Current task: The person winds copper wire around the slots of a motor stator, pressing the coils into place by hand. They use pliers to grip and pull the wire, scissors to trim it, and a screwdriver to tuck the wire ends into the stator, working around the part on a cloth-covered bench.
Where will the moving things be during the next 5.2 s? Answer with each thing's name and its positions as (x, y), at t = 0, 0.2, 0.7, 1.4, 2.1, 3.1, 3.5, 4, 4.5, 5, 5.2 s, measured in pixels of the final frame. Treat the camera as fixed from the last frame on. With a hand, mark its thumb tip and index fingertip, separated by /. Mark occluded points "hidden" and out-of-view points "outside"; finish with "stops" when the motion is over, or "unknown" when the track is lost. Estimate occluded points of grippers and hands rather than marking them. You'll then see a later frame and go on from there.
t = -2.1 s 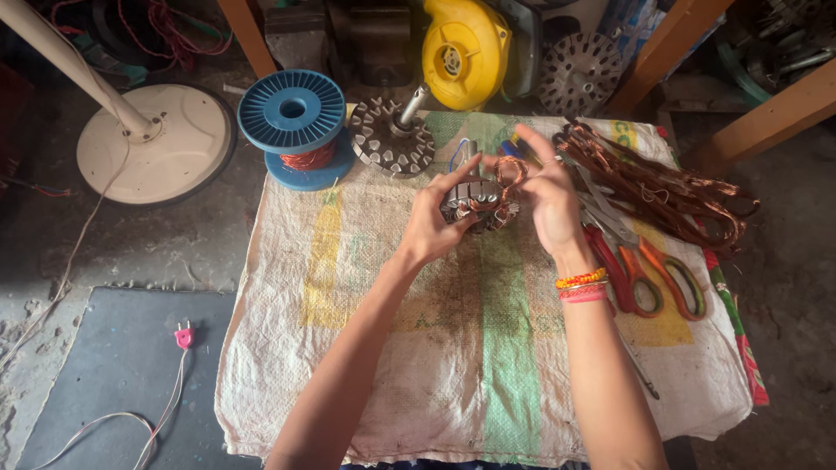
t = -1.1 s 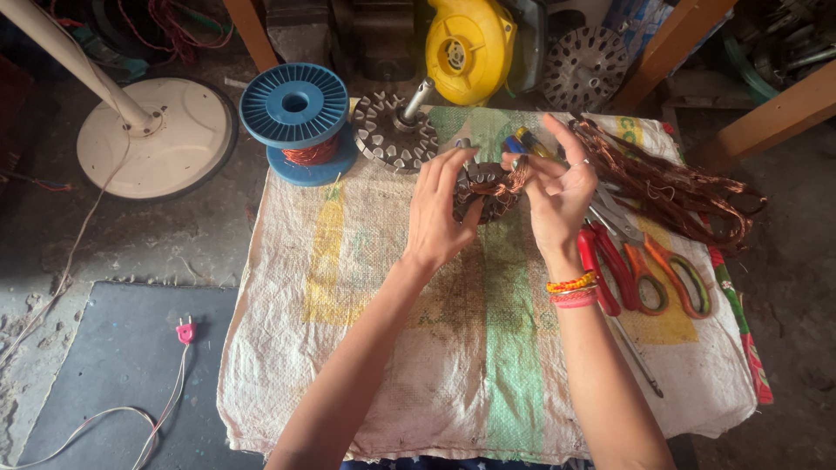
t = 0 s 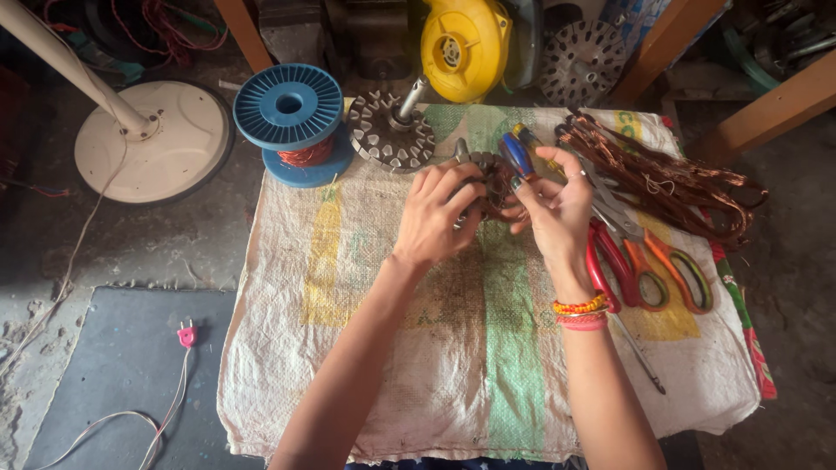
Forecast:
single looped coil of copper wire: (503, 200) (503, 192) (502, 190) hidden hidden (483, 210) (478, 209) (477, 201) (473, 204) (492, 206) (491, 207)
left hand: (471, 209)/(479, 190) (476, 208)/(471, 193) (514, 240)/(501, 219) (506, 235)/(500, 233) (504, 236)/(505, 216) (465, 188)/(476, 150) (458, 188)/(473, 147) (457, 183)/(469, 145) (449, 183)/(463, 140) (468, 195)/(455, 124) (468, 198)/(457, 126)
right hand: (520, 186)/(537, 155) (549, 171)/(558, 128) (487, 168)/(508, 136) (492, 154)/(496, 160) (491, 144)/(486, 161) (485, 156)/(481, 116) (492, 158)/(487, 123) (473, 181)/(494, 120) (484, 171)/(478, 118) (482, 199)/(464, 144) (478, 204)/(455, 167)

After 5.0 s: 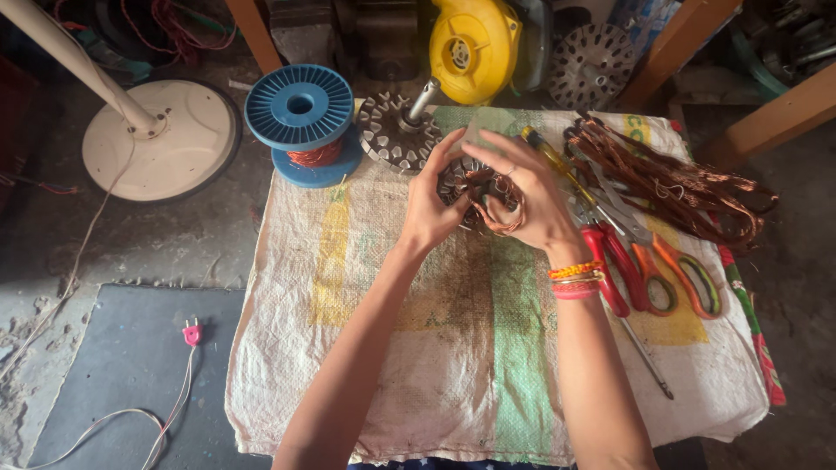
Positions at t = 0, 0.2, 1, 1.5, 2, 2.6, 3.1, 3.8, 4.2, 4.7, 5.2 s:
small slotted metal motor stator: (472, 192) (473, 190) (477, 187) (487, 192) (489, 192) (489, 197) (485, 193) (485, 193) (489, 196) (489, 202) (492, 204)
single looped coil of copper wire: (498, 208) (497, 208) (509, 199) (525, 186) (528, 186) (522, 190) (514, 195) (523, 186) (527, 198) (521, 202) (527, 219)
left hand: (474, 196)/(462, 126) (473, 200)/(464, 128) (479, 202)/(476, 144) (488, 210)/(490, 166) (488, 212)/(487, 160) (471, 217)/(477, 138) (480, 219)/(479, 136) (482, 212)/(471, 149) (479, 220)/(470, 138) (477, 230)/(481, 147) (488, 233)/(488, 148)
right hand: (488, 201)/(471, 145) (484, 206)/(461, 169) (503, 170)/(500, 153) (514, 152)/(517, 141) (514, 147)/(515, 137) (514, 170)/(509, 158) (502, 162)/(500, 148) (509, 168)/(506, 150) (508, 178)/(505, 173) (504, 172)/(504, 157) (516, 158)/(514, 150)

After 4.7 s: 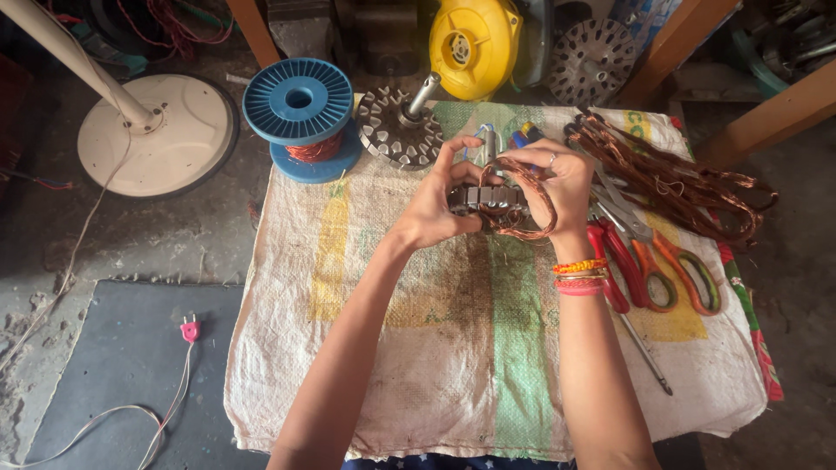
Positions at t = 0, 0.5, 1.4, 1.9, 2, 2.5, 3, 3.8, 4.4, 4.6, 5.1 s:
single looped coil of copper wire: (520, 198) (526, 215) (522, 189) (529, 195) (531, 196) (527, 190) (527, 190) (539, 190) (522, 195) (536, 195) (560, 181)
left hand: (477, 227)/(481, 144) (487, 230)/(487, 144) (480, 214)/(474, 141) (484, 215)/(479, 145) (487, 217)/(480, 146) (487, 208)/(485, 174) (488, 209)/(481, 176) (491, 211)/(488, 180) (479, 202)/(480, 159) (477, 204)/(483, 158) (476, 201)/(499, 166)
right hand: (503, 168)/(504, 153) (516, 154)/(514, 146) (498, 169)/(497, 137) (501, 164)/(496, 153) (503, 162)/(497, 156) (498, 156)/(495, 149) (494, 158)/(491, 150) (501, 166)/(501, 162) (476, 184)/(478, 171) (506, 169)/(507, 165) (586, 133)/(580, 127)

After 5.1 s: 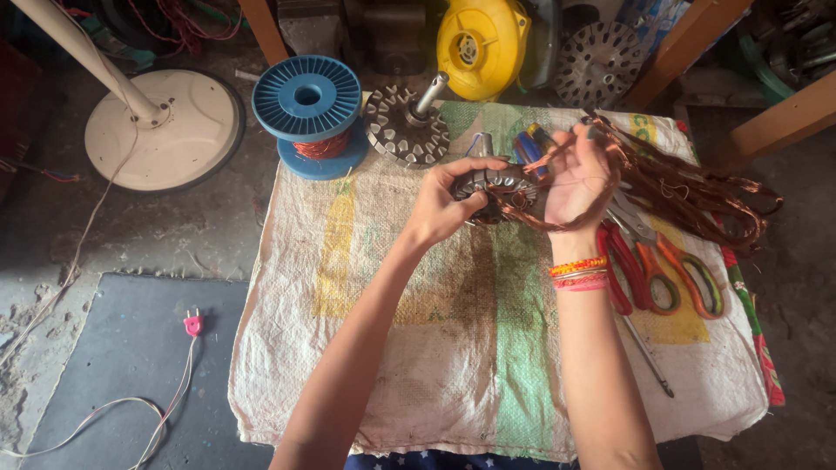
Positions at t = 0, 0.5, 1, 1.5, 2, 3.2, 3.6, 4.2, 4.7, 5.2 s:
single looped coil of copper wire: (564, 183) (552, 174) (557, 173) (557, 181) (588, 181) (548, 229) (551, 235) (525, 234) (535, 240) (551, 238)
left hand: (480, 201)/(504, 167) (473, 196)/(487, 150) (477, 211)/(488, 158) (482, 207)/(493, 174) (476, 196)/(489, 163) (475, 184)/(481, 151) (475, 188)/(482, 155) (483, 194)/(490, 159) (488, 203)/(497, 169) (488, 207)/(497, 172)
right hand: (591, 135)/(586, 129) (507, 171)/(501, 153) (522, 147)/(515, 142) (522, 153)/(512, 151) (627, 132)/(620, 122) (550, 292)/(561, 243) (550, 301)/(571, 247) (506, 191)/(530, 137) (526, 201)/(541, 147) (544, 174)/(544, 128)

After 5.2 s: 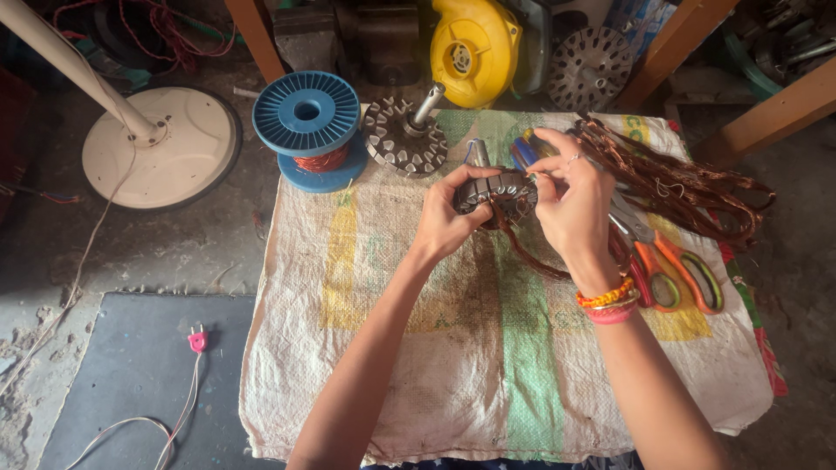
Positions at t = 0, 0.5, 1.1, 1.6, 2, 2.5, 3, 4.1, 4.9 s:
single looped coil of copper wire: (551, 240) (564, 234) (553, 216) (552, 211) (549, 216) (545, 207) (545, 208) (554, 209) (584, 213)
left hand: (487, 212)/(495, 177) (490, 209)/(498, 174) (488, 214)/(500, 184) (485, 218)/(484, 140) (491, 215)/(487, 138) (494, 216)/(466, 131) (497, 217)/(468, 133) (487, 215)/(479, 146) (492, 212)/(481, 148)
right hand: (541, 177)/(539, 132) (541, 191)/(531, 149) (535, 149)/(539, 124) (534, 180)/(531, 133) (506, 166)/(497, 104) (527, 163)/(486, 114) (503, 162)/(474, 117) (593, 184)/(608, 154) (533, 201)/(515, 145)

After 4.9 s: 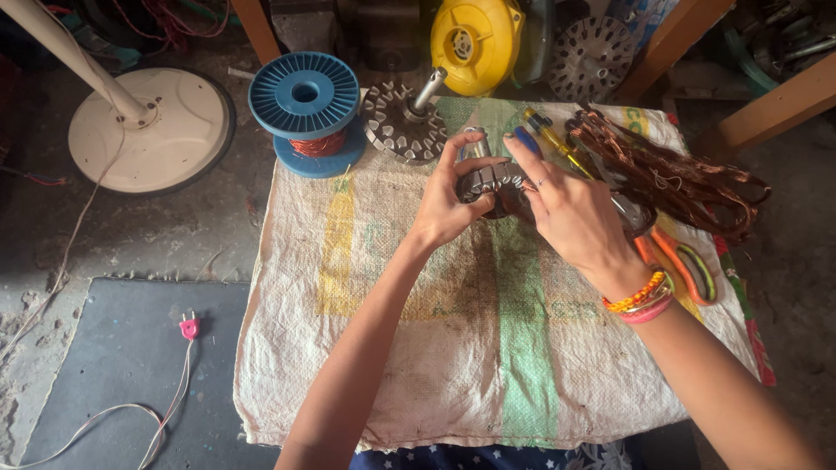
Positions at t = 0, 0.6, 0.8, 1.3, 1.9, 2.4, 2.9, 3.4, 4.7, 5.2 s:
small slotted metal motor stator: (495, 184) (500, 187) (503, 190) (503, 190) (495, 184) (489, 174) (483, 165) stops
single looped coil of copper wire: (581, 205) (540, 198) (544, 194) (538, 186) (585, 184) (591, 180) (490, 213) (487, 212) (484, 211) (492, 222)
left hand: (489, 202)/(480, 138) (491, 206)/(485, 150) (488, 213)/(490, 154) (492, 212)/(485, 137) (481, 199)/(483, 142) (480, 182)/(473, 141) (435, 215)/(446, 213) (419, 185)/(403, 194) (390, 203)/(395, 197) (461, 167)/(472, 174)
right hand: (531, 192)/(515, 135) (547, 177)/(530, 127) (552, 157)/(541, 112) (526, 145)/(526, 114) (616, 154)/(639, 112) (692, 146)/(734, 127) (546, 194)/(573, 161) (563, 200)/(578, 174) (563, 185)/(580, 144) (541, 184)/(555, 139)

